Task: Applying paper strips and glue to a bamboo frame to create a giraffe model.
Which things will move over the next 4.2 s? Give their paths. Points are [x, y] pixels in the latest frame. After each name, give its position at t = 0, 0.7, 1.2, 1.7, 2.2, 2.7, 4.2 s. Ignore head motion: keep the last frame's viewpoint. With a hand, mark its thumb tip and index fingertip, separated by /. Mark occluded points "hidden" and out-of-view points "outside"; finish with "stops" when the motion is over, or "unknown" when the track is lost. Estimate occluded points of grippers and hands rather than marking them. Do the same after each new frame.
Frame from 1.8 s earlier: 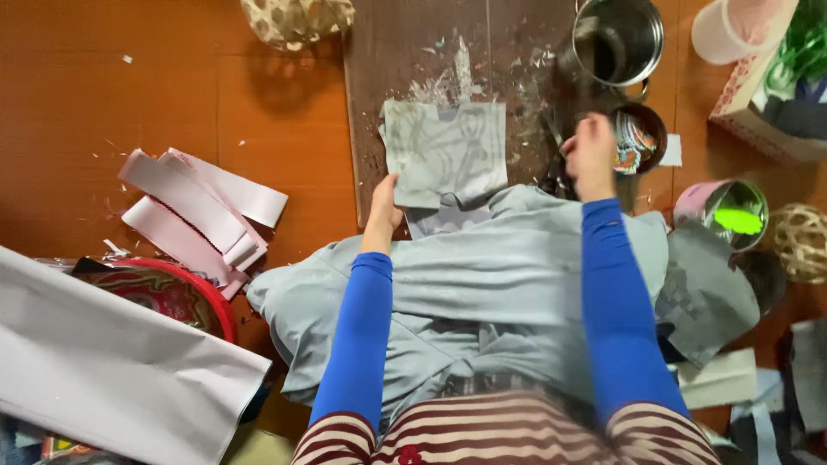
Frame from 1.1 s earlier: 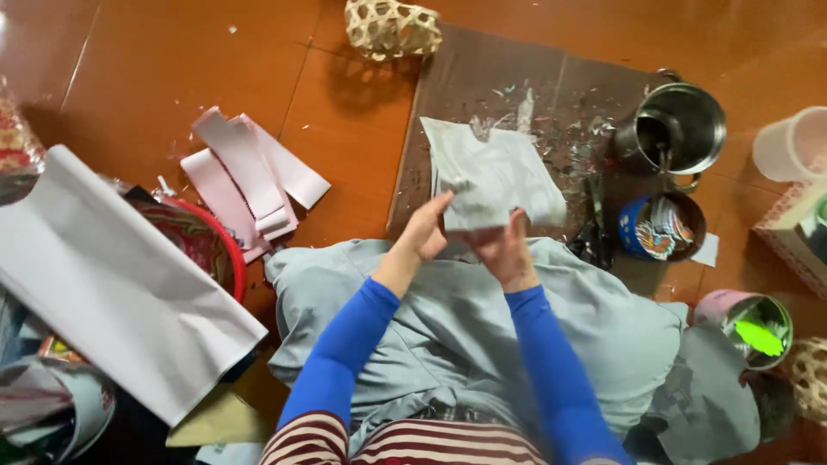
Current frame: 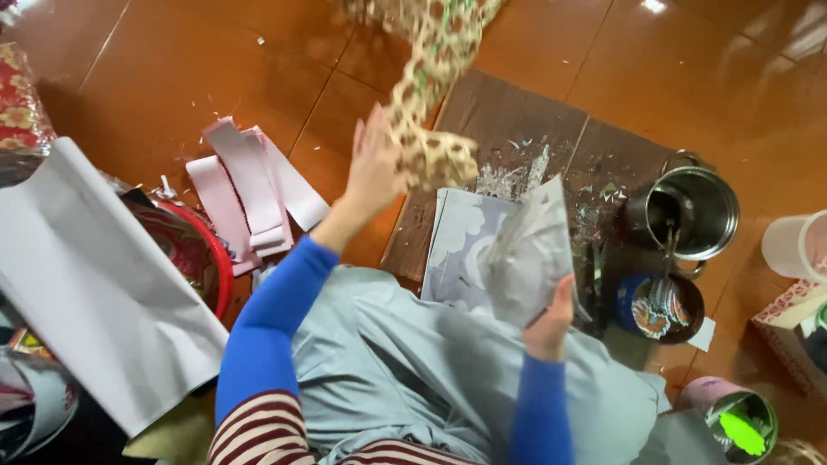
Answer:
woven bamboo giraffe frame: [433, 58] [439, 134] [417, 127] [415, 233] [425, 257] [416, 244] [406, 214]
notched grey paper sheet: [530, 252] [612, 263] [644, 258] [557, 236] [504, 244] [486, 226] [478, 234]
left hand: [410, 173]/[416, 147] [488, 104]/[463, 68] [450, 170]/[446, 140] [462, 293]/[461, 271] [418, 249]/[427, 218] [399, 202]/[410, 203] [430, 209]/[432, 202]
right hand: [571, 274]/[548, 248] [650, 286]/[635, 248] [651, 280]/[637, 248] [500, 268]/[508, 253] [439, 326]/[445, 263] [440, 325]/[451, 264] [555, 262]/[577, 241]

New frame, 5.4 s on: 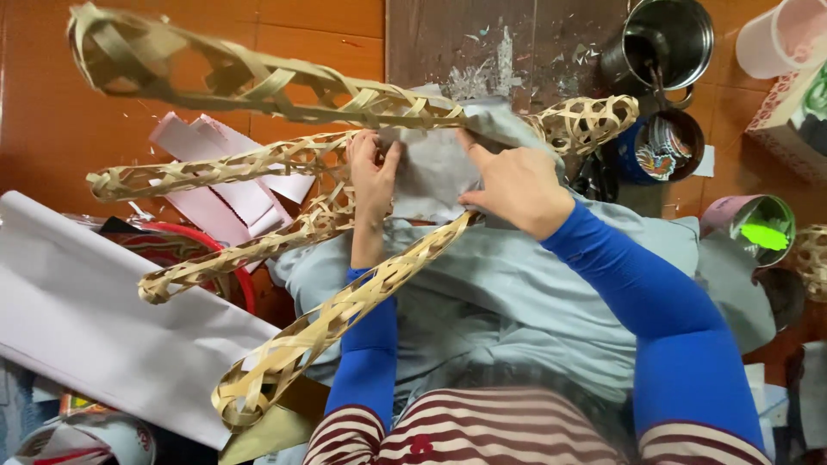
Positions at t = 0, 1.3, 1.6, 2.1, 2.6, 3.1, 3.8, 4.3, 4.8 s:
woven bamboo giraffe frame: [368, 168] [370, 181] [369, 182] [369, 170] [378, 152] [378, 166] [368, 162] [371, 154] [397, 183]
notched grey paper sheet: [446, 161] [448, 160] [460, 161] [445, 141] [448, 118] [441, 117] [438, 117] [431, 130] [472, 181]
left hand: [398, 146]/[387, 151] [435, 194]/[423, 149] [457, 153]/[455, 128] [428, 102]/[433, 108] [422, 95]/[422, 75] [453, 185]/[453, 154] [475, 215]/[476, 186] [441, 210]/[436, 205] [492, 168]/[490, 139]
right hand: [462, 202]/[463, 128] [464, 204]/[465, 137] [469, 209]/[465, 135] [455, 172]/[462, 112] [472, 90]/[498, 26] [473, 82]/[492, 24] [474, 76]/[497, 18] [472, 102]/[500, 44] [519, 178]/[540, 128]

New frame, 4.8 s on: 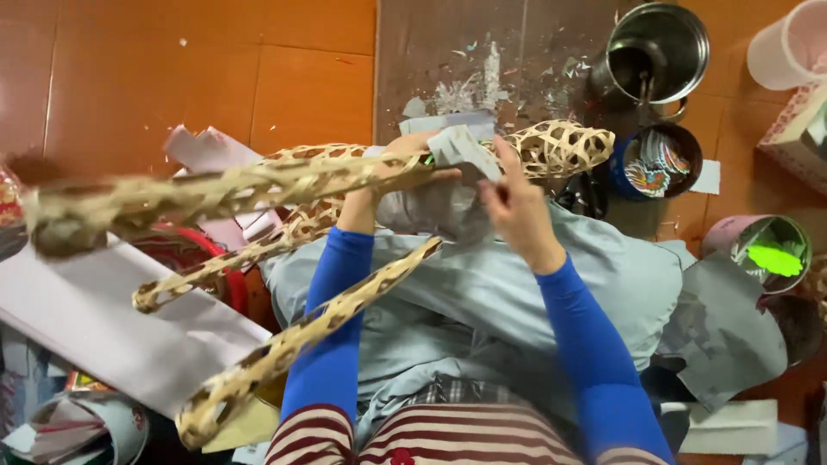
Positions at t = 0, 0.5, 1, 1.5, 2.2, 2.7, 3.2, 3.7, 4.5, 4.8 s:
woven bamboo giraffe frame: [368, 187] [378, 183] [382, 182] [371, 183] [354, 199] [345, 262] [316, 283] [321, 290] [313, 240] [328, 235]
notched grey paper sheet: [439, 187] [465, 185] [470, 190] [440, 191] [449, 197] [391, 221] [346, 260] [343, 252] [332, 177] [290, 166]
left hand: [457, 175]/[460, 149] [464, 179]/[461, 144] [468, 172]/[467, 151] [459, 172]/[443, 163] [456, 156]/[460, 140] [293, 178]/[336, 127] [224, 230]/[278, 168] [237, 241]/[290, 179] [212, 147]/[253, 120] [119, 118]/[173, 79]
right hand: [482, 184]/[501, 137] [496, 147]/[498, 153] [495, 144]/[503, 143] [447, 203]/[462, 151] [546, 124]/[511, 120] [455, 288]/[484, 238] [424, 307]/[439, 276] [428, 270]/[441, 261] [448, 274]/[424, 230] [384, 295]/[412, 270]

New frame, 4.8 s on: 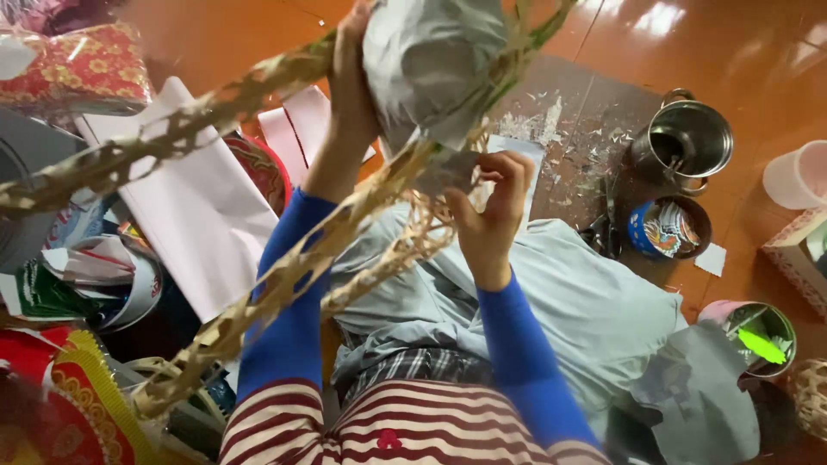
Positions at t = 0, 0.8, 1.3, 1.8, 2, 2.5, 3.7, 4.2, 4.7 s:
woven bamboo giraffe frame: [420, 149] [429, 177] [432, 179] [423, 173] [420, 157] [369, 95] [433, 112] [454, 120] [462, 123]
notched grey paper sheet: [433, 71] [433, 99] [438, 101] [417, 86] [401, 72] [339, 74] hidden hidden hidden
left hand: [351, 14]/[385, 9] [376, 66]/[417, 62] [378, 61]/[413, 68] [354, 54]/[395, 49] [346, 58]/[383, 54] [330, 113]/[362, 111] [419, 157]/[443, 161] [433, 144]/[443, 148] [417, 155]/[444, 162]
right hand: [452, 186]/[482, 163] [482, 157]/[491, 157] [474, 167]/[472, 174] [464, 170]/[483, 133] [489, 155]/[526, 108] [484, 251]/[454, 268] [489, 258]/[481, 256] [470, 237]/[461, 237] [469, 236]/[460, 236]

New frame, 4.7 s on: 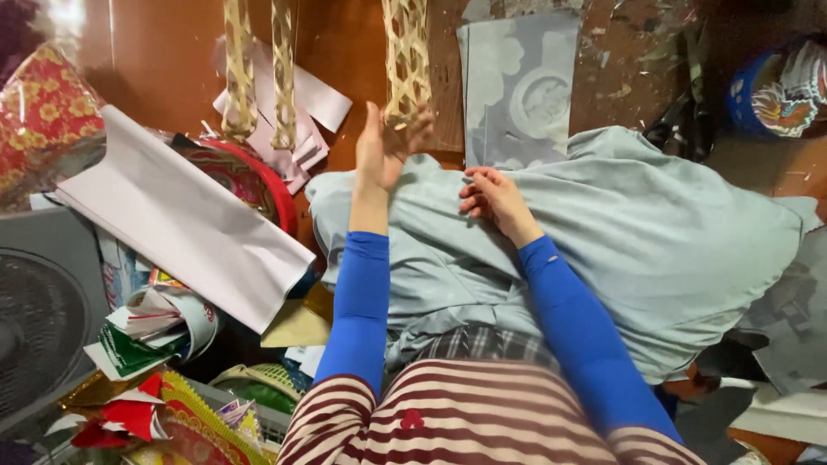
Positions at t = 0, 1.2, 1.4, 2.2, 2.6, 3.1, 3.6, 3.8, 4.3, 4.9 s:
woven bamboo giraffe frame: [407, 45] [362, 55] stops
grey patterned paper sheet: [519, 90] [531, 79] [529, 81] [520, 87] [520, 91] [521, 90] [509, 83] [508, 79] [507, 77] [516, 84]
long wooden glue brush: hidden outside outside [678, 94] [496, 61] [491, 198] [530, 180] [552, 170] [479, 85] outside
left hand: [369, 103]/[412, 95] [483, 134]/[476, 125] [484, 133]/[473, 127] [487, 129]/[482, 112] [489, 131]/[488, 127] [480, 126]/[487, 127] [471, 125]/[483, 124] [467, 121]/[481, 123] [478, 129]/[481, 122] [490, 122]/[494, 117]
right hand: [477, 174]/[467, 173] outside outside [709, 156]/[692, 164] [537, 124]/[529, 85] [535, 247]/[536, 224] [615, 217]/[623, 213] [589, 215]/[593, 187] [514, 142]/[512, 106] outside

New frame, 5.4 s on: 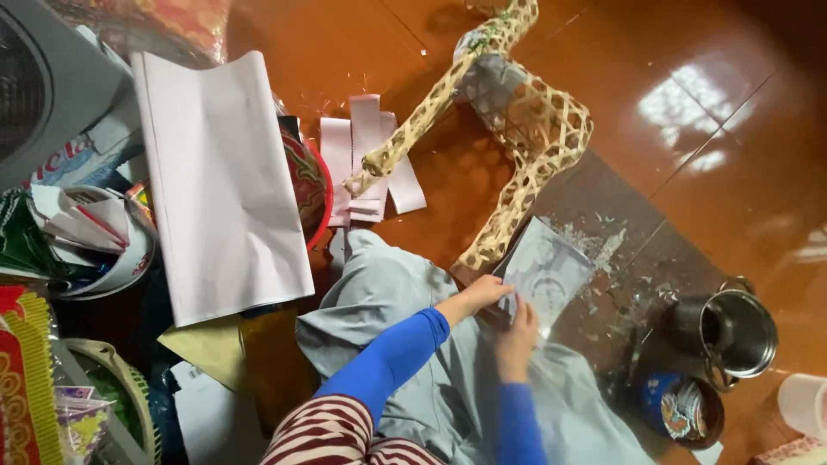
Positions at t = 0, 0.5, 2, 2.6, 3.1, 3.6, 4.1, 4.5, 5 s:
grey patterned paper sheet: [545, 274] [556, 287] [553, 307] [556, 306] [597, 322] [713, 324] [549, 306] [548, 345] hidden
left hand: [516, 287]/[510, 296] [521, 307]/[521, 305] [490, 291]/[498, 302] [502, 303]/[505, 307] [498, 314]/[505, 310] [516, 312]/[517, 311] [540, 296]/[546, 275] [523, 339]/[567, 315] [523, 210]/[521, 210]
right hand: [501, 319]/[519, 294] [617, 315]/[619, 307] [563, 353]/[566, 346] [544, 342]/[561, 339] [600, 340]/[606, 341] [665, 363]/[676, 350] [570, 396]/[581, 375] [591, 344]/[595, 328] [592, 393]/[590, 377]

